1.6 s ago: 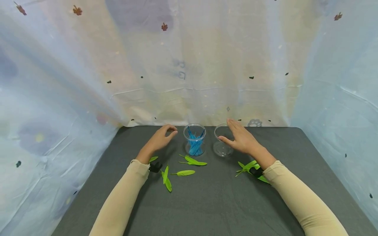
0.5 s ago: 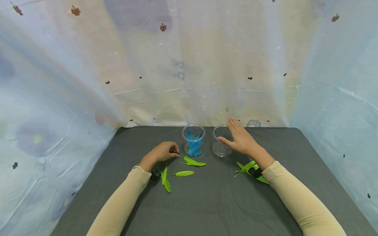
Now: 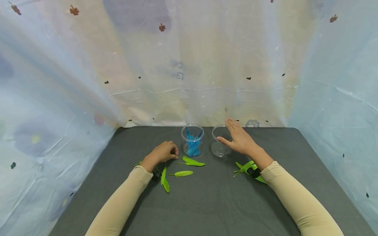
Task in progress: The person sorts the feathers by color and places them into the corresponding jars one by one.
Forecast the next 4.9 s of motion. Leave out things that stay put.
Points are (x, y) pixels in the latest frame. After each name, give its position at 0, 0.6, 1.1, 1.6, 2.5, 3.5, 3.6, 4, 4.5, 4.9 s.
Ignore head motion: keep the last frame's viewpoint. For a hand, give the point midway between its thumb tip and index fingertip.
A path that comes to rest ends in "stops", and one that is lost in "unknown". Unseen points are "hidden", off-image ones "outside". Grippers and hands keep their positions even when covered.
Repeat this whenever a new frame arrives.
green feather: (189, 160) (190, 158) (188, 157) (191, 149) (196, 135) (209, 128) (210, 128) (216, 131) (217, 134) (217, 145)
left hand: (174, 159) (174, 159) (172, 157) (174, 150) (180, 129) (196, 122) (197, 123) (203, 126) (206, 128) (205, 129)

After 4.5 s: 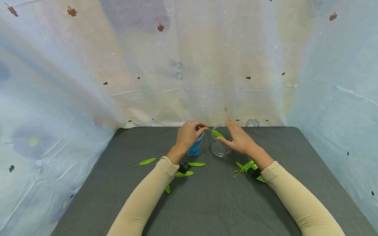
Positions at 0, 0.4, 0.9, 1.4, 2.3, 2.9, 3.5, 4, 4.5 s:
green feather: (217, 134) (217, 146) stops
left hand: (206, 129) (205, 129) (198, 128) (189, 133) (180, 151) (178, 162) (176, 166) (176, 166) (177, 163)

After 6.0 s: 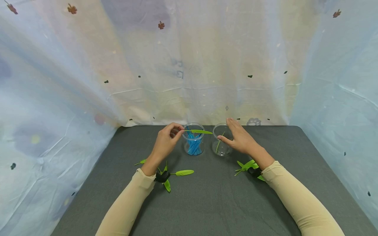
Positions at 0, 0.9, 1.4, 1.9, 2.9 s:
green feather: (201, 132) (211, 130) (217, 132) (219, 133) (224, 146)
left hand: (181, 131) (197, 126) (204, 127) (208, 128) (206, 131)

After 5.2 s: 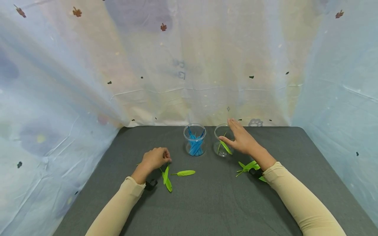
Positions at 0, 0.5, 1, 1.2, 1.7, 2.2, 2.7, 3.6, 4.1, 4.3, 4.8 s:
green feather: (166, 174) (166, 175) (163, 172) (165, 171) (167, 168) (176, 163) (186, 155) (200, 134) (207, 129) (210, 129) (215, 131)
green feather: (168, 184) (168, 184) (159, 178) stops
left hand: (167, 161) (168, 164) (171, 163) (173, 162) (176, 157) (174, 153) (177, 146) (186, 129) (193, 124) (196, 125) (203, 126)

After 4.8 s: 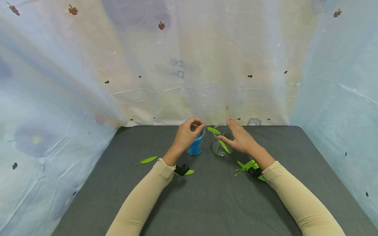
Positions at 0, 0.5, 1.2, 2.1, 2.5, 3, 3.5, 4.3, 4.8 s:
green feather: (214, 130) (217, 133) (218, 146) stops
left hand: (202, 125) (207, 127) (210, 128) (198, 132) (187, 130) (170, 135) (154, 145) (137, 161) (134, 165)

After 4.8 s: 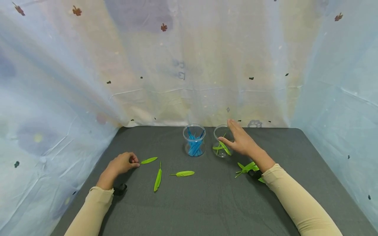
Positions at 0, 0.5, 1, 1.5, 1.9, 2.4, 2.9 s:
green feather: (149, 161) (148, 160) (146, 156) (151, 149) (159, 144) (168, 143) (177, 139)
left hand: (135, 166) (134, 167) (135, 164) (140, 156) (145, 151) (153, 145) (162, 137)

